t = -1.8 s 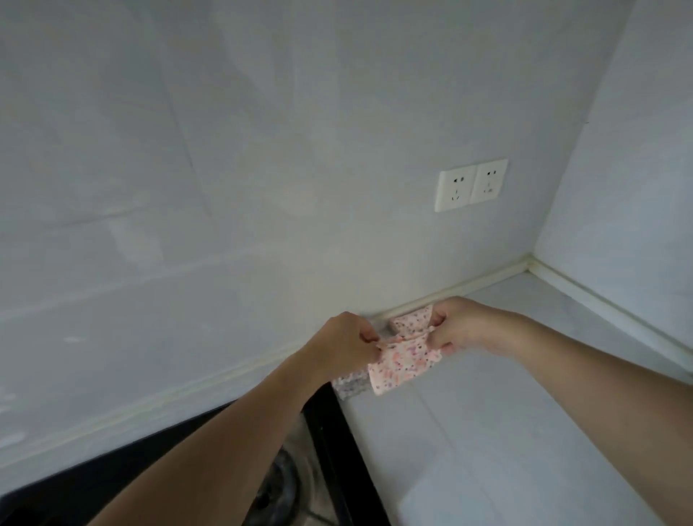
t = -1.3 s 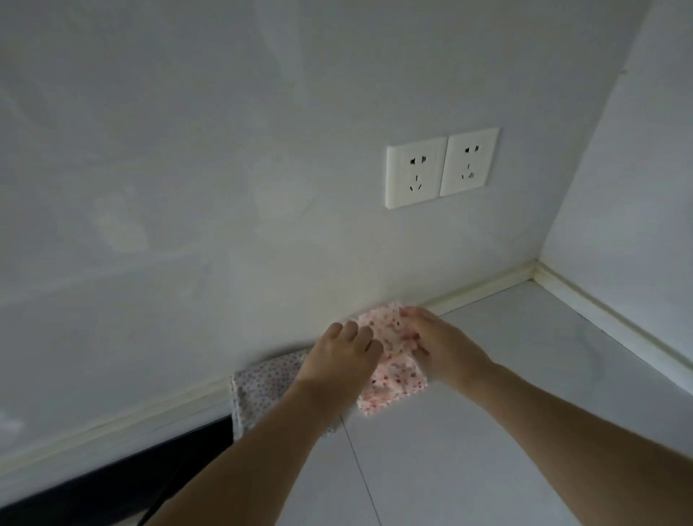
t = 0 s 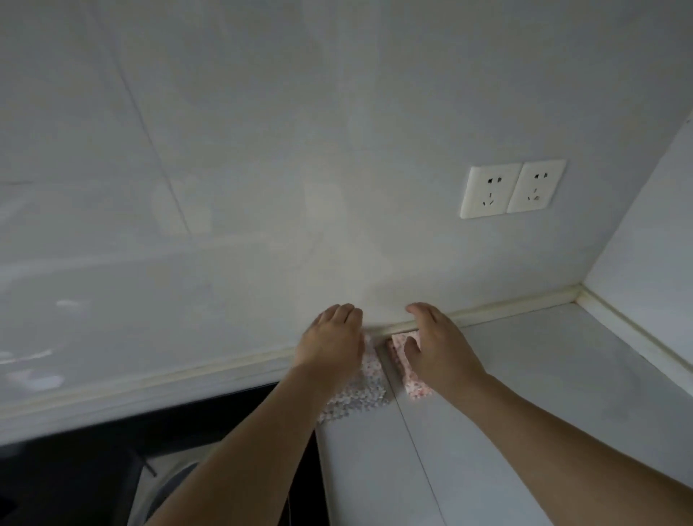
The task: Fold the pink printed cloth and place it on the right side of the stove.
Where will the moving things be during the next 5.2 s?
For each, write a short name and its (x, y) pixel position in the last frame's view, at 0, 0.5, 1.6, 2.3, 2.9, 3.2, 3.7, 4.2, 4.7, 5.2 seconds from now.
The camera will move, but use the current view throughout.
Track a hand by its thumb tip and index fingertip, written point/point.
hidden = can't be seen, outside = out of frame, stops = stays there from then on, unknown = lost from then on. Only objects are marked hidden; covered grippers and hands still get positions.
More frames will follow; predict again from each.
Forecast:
left hand: (361, 327)/(361, 305) (37, 385)/(59, 336) outside outside outside outside unknown
right hand: (411, 339)/(408, 309) (130, 396)/(153, 336) outside outside outside outside unknown

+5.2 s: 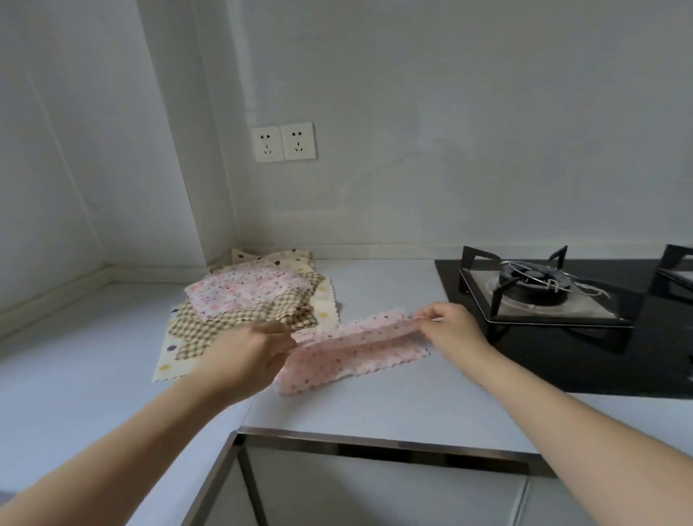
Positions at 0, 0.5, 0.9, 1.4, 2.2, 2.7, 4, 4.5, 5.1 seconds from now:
pink printed cloth: (352, 349) (347, 354) (358, 360) (354, 346) (417, 328) (418, 338) (412, 327) (378, 328) (399, 328)
left hand: (289, 348)/(290, 358) (310, 349)/(319, 345) (382, 319)/(383, 322) (374, 280)/(379, 290) (382, 254)/(383, 245) (372, 177)/(400, 189) (387, 203)/(367, 207) (366, 201)/(349, 193) (380, 242)/(369, 234)
right hand: (419, 321)/(413, 323) (426, 336)/(413, 334) (420, 337)/(410, 336) (407, 328)/(408, 331) (421, 226)/(420, 236) (480, 160)/(469, 197) (472, 201)/(495, 194) (444, 218)/(458, 208) (425, 229)/(438, 219)

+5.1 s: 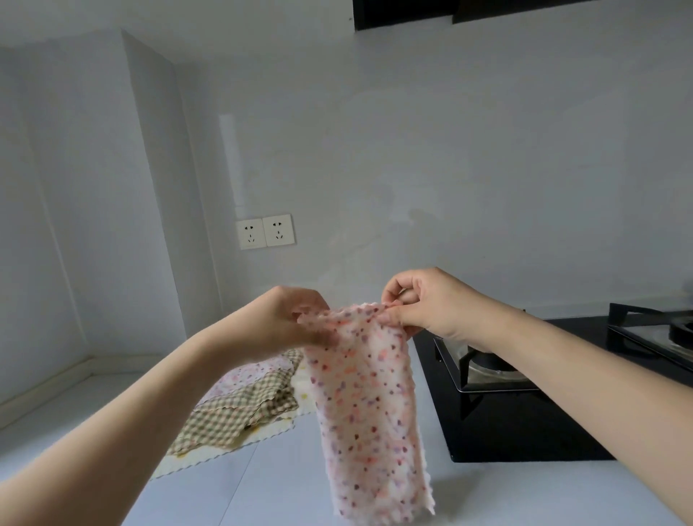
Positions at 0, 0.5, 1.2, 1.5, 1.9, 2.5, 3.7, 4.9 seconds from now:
pink printed cloth: (366, 410) (354, 319) (371, 466) (362, 467) (360, 468) (356, 467) (353, 469) (371, 466)
left hand: (340, 335)/(331, 328) (329, 283)/(332, 283) (339, 417)/(357, 427) (361, 391)/(358, 384) (365, 396)/(364, 394) (359, 395)/(360, 398) (370, 385)/(360, 389) outside/(356, 494)
right hand: (378, 320)/(386, 312) (375, 293)/(383, 288) (382, 472)/(414, 482) (374, 460)/(379, 443) (374, 462)/(381, 437) (371, 464)/(382, 419) (374, 463)/(377, 420) outside/(407, 507)

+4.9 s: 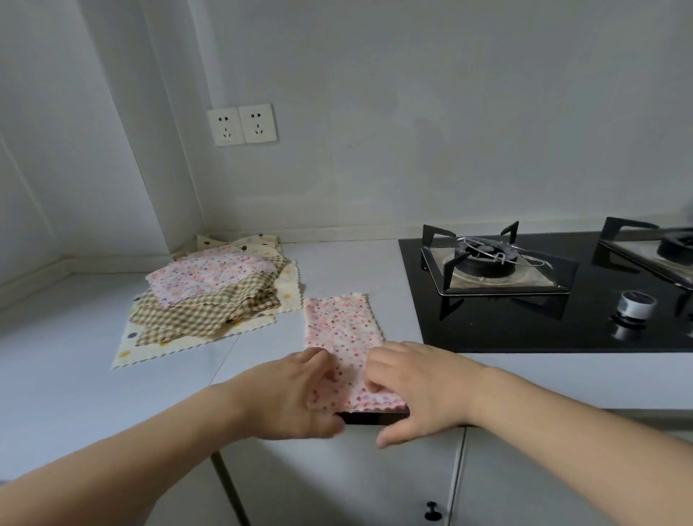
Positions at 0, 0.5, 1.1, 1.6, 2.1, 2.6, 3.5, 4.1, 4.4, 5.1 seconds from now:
pink printed cloth: (346, 352) (348, 331) (345, 328) (349, 330) (348, 329) (346, 326) (350, 334) (349, 284) (344, 266) (351, 348)
left hand: (342, 417)/(330, 375) (325, 314)/(321, 326) (319, 299)/(320, 299) (324, 304)/(324, 303) (320, 301)/(329, 292) (323, 302)/(326, 296) (331, 309)/(320, 311) (330, 291)/(325, 279) (314, 245)/(312, 244) (321, 319)/(334, 322)
right hand: (372, 428)/(378, 386) (362, 312)/(361, 309) (361, 296)/(352, 292) (363, 308)/(365, 306) (354, 309)/(356, 300) (355, 304)/(355, 299) (360, 310)/(351, 306) (370, 290)/(366, 281) (374, 232)/(362, 237) (362, 330)/(378, 343)

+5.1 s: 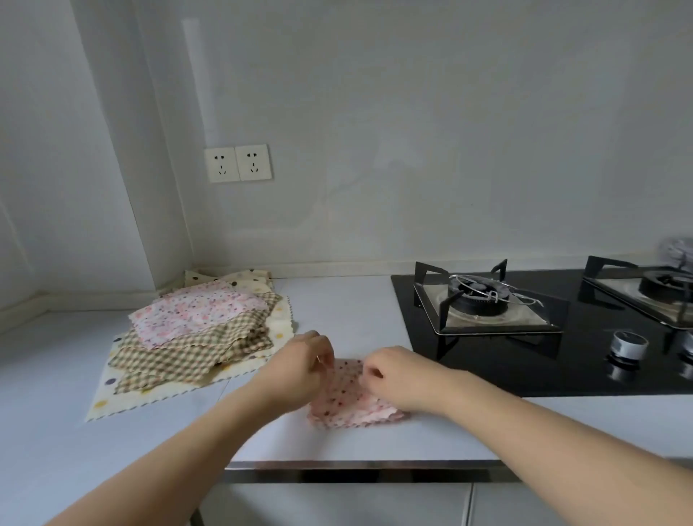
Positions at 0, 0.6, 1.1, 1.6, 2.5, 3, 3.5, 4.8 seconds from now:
pink printed cloth: (350, 395) (357, 398) (356, 398) (359, 388) (403, 251) (587, 191) outside outside
left hand: (319, 363)/(332, 366) (335, 402)/(343, 402) (331, 429)/(320, 425) (328, 385)/(328, 387) (378, 228)/(379, 226) (567, 168)/(566, 165) outside outside
right hand: (361, 374)/(378, 389) (369, 389)/(365, 370) (366, 447)/(375, 410) (370, 413)/(369, 389) (423, 221)/(422, 226) (626, 156)/(614, 155) outside outside

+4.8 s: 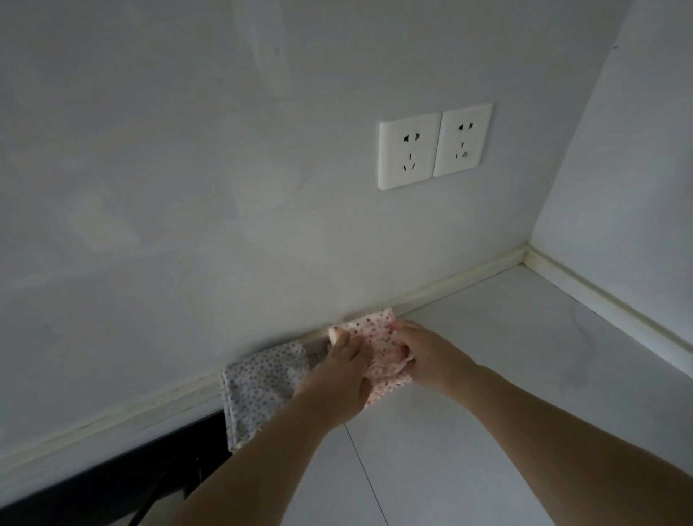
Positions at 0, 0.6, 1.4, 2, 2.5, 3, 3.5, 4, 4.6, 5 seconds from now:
left hand: (367, 372)/(368, 337) (344, 344)/(341, 318) outside unknown
right hand: (412, 361)/(405, 358) (385, 349)/(379, 311) outside unknown

